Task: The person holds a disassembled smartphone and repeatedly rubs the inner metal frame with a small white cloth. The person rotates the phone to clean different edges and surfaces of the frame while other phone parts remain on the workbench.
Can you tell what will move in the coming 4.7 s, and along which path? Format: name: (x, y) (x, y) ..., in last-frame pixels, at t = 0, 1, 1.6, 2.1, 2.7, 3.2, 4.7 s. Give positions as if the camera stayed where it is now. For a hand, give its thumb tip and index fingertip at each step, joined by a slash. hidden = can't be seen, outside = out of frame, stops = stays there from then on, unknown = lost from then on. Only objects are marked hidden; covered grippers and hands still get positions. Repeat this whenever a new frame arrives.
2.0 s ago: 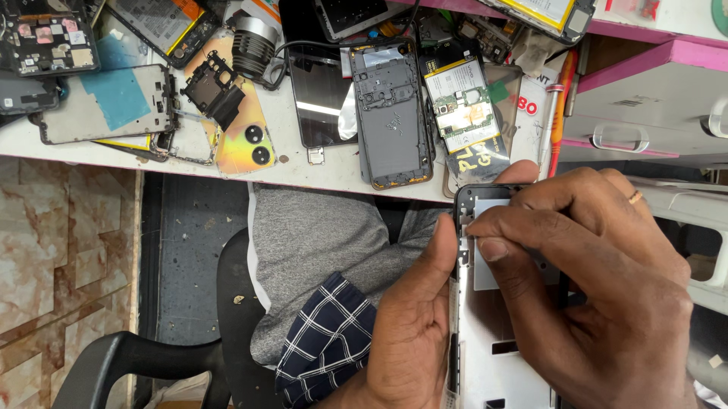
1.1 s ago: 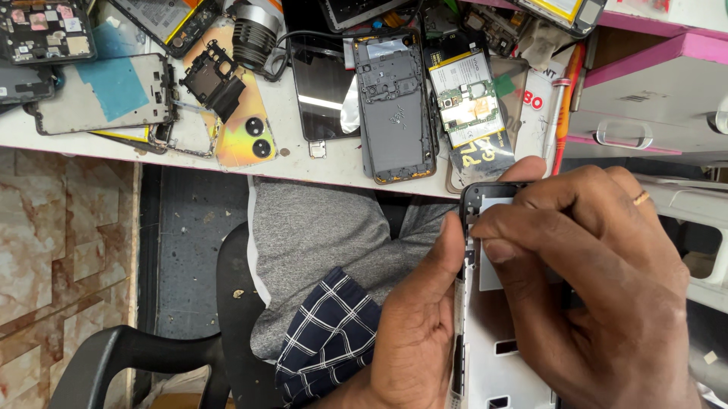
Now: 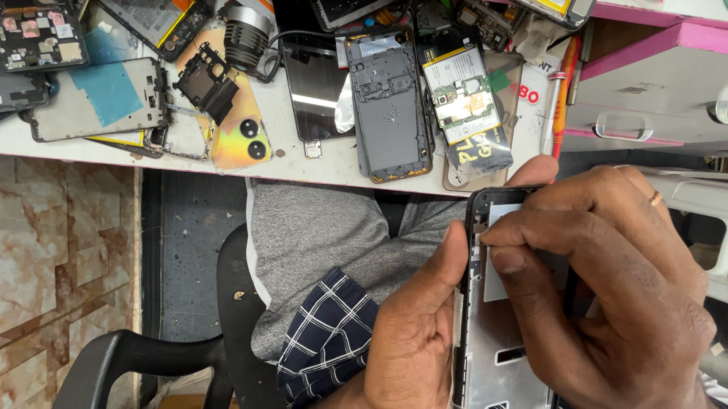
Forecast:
black smartphone frame with metal inner plate: (512, 304) (512, 302) (513, 303) (511, 303) (509, 307) (508, 301) (479, 279)
left hand: (444, 228)/(517, 221) (445, 225)/(527, 212) (446, 232)/(526, 227) (445, 235)/(518, 227) (443, 236)/(507, 232) (445, 221)/(520, 204) (419, 214)/(491, 155)
right hand: (493, 246)/(509, 232) (496, 270)/(489, 252) (496, 252)/(510, 242) (490, 267)/(504, 259) (496, 247)/(513, 246) (499, 261)/(502, 251) (526, 305)/(530, 304)

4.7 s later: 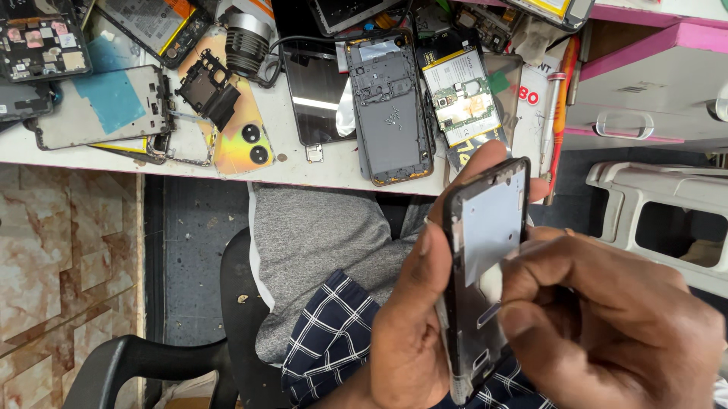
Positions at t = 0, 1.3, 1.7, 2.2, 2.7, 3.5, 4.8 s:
black smartphone frame with metal inner plate: (483, 278) (510, 292) (505, 286) (492, 280) (485, 268) (496, 269) (490, 263)
left hand: (425, 214)/(494, 157) (437, 225)/(518, 195) (433, 221)/(512, 185) (423, 205)/(506, 162) (396, 207)/(487, 149) (404, 212)/(497, 145) (398, 200)/(489, 135)
right hand: (529, 305)/(534, 304) (505, 271)/(491, 240) (508, 273)/(492, 248) (494, 285)/(485, 259) (469, 294)/(469, 271) (470, 295)/(475, 269) (470, 289)/(476, 272)

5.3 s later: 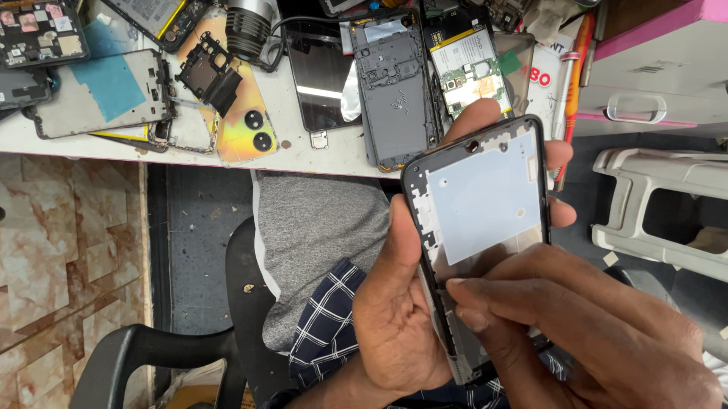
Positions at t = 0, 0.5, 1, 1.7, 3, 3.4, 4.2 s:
black smartphone frame with metal inner plate: (485, 248) (457, 229) (440, 219) (446, 218) (441, 217) (438, 218) (430, 213)
left hand: (380, 194)/(481, 126) (341, 181)/(446, 126) (323, 177)/(411, 113) (317, 174)/(479, 155) (309, 148)/(464, 148) (311, 149)/(455, 146) (302, 141)/(445, 142)
right hand: (469, 311)/(465, 293) (455, 336)/(452, 316) (461, 341)/(454, 323) (487, 313)/(483, 289) (461, 339)/(456, 316) (463, 333)/(464, 313) (462, 335)/(457, 317)

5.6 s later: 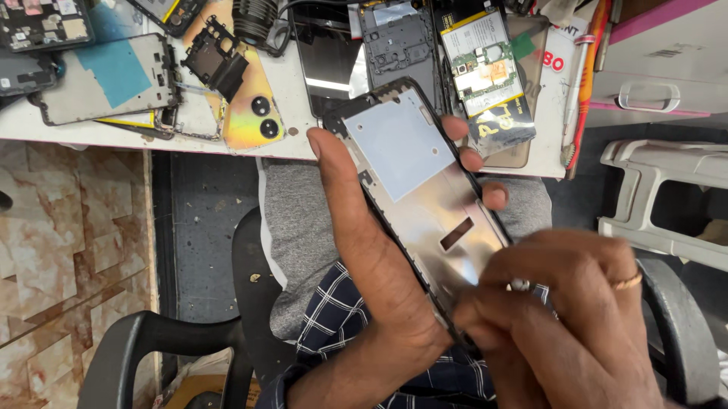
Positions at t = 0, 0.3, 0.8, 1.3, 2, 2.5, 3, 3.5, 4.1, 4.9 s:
black smartphone frame with metal inner plate: (427, 204) (420, 201) (407, 187) (450, 189) (443, 193) (441, 193) (446, 194) (436, 191) (436, 194) (421, 192)
small thin metal blade: (520, 284) (548, 267) (595, 238) (640, 211) hidden hidden hidden hidden hidden hidden
left hand: (298, 141)/(427, 122) (283, 144)/(411, 116) (277, 130)/(408, 115) (316, 148)/(489, 139) (315, 154)/(474, 145) (316, 167)/(469, 148) (323, 163)/(466, 149) (318, 145)/(455, 112) (313, 125)/(466, 130) (305, 121)/(439, 116)
right hand: (466, 318)/(476, 305) (465, 325)/(472, 312) (442, 330)/(459, 326) (663, 227)/(623, 225) (468, 327)/(470, 295) (467, 332)/(469, 300) (470, 322)/(469, 294) (474, 319)/(477, 301) (492, 296)/(490, 276) (503, 341)/(494, 316)

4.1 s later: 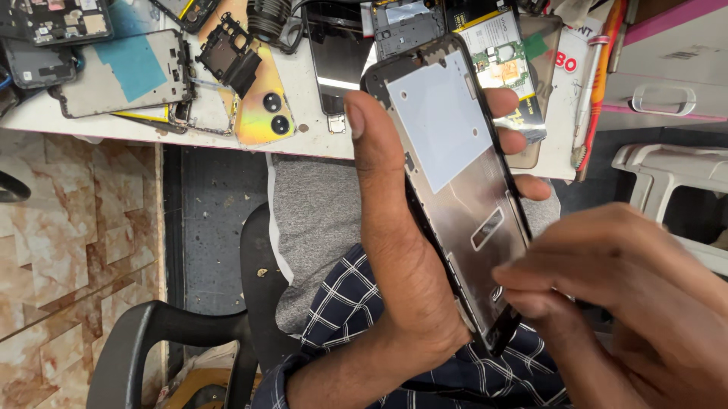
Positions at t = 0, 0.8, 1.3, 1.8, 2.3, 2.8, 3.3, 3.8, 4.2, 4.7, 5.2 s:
black smartphone frame with metal inner plate: (457, 191) (440, 189) (451, 192) (442, 199) (452, 198) (456, 200) (448, 202) (440, 197) (441, 189) (396, 157) (388, 156)
left hand: (332, 118)/(489, 125) (323, 113)/(460, 111) (344, 113)/(470, 108) (341, 95)/(459, 106) (353, 101)/(478, 112) (359, 103)/(479, 110) (352, 98)/(474, 118) (345, 87)/(464, 106) (328, 106)/(470, 113) (232, 159)/(397, 78) (194, 194)/(383, 67)
right hand: (510, 299)/(509, 278) (521, 345)/(513, 318) (488, 309)/(485, 287) (485, 355)/(524, 366) (501, 316)/(528, 312) (498, 301)/(546, 284) (505, 305)/(513, 305) (483, 348)/(493, 346) (555, 258)/(528, 247) (476, 359)/(490, 296) (585, 280)/(579, 271)

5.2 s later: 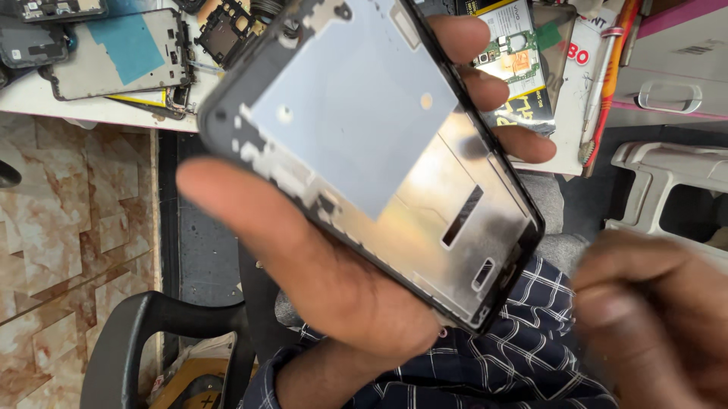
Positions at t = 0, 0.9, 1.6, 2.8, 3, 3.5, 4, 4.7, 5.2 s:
black smartphone frame with metal inner plate: (392, 159) (417, 181) (434, 178) (367, 176) (383, 187) (417, 198) (426, 201) (429, 203) (436, 189)
small thin metal blade: hidden (554, 389) (563, 404) (605, 141) (593, 125) (586, 124) (593, 127) (593, 124) (569, 122)
left hand: (185, 196)/(389, 65) (292, 130)/(432, 97) (316, 123)/(448, 105) (219, 77)/(384, 65) (232, 80)/(396, 61) (281, 89)/(446, 73) (293, 86)/(452, 67) (298, 91)/(452, 72) (311, 90)/(465, 71)
right hand: (588, 290)/(581, 280) (494, 367)/(481, 308) (497, 370)/(488, 324) (619, 152)/(618, 149) (607, 136)/(600, 136) (589, 132)/(595, 130) (576, 136)/(596, 135) (581, 129)/(593, 139) (642, 169)/(610, 173)

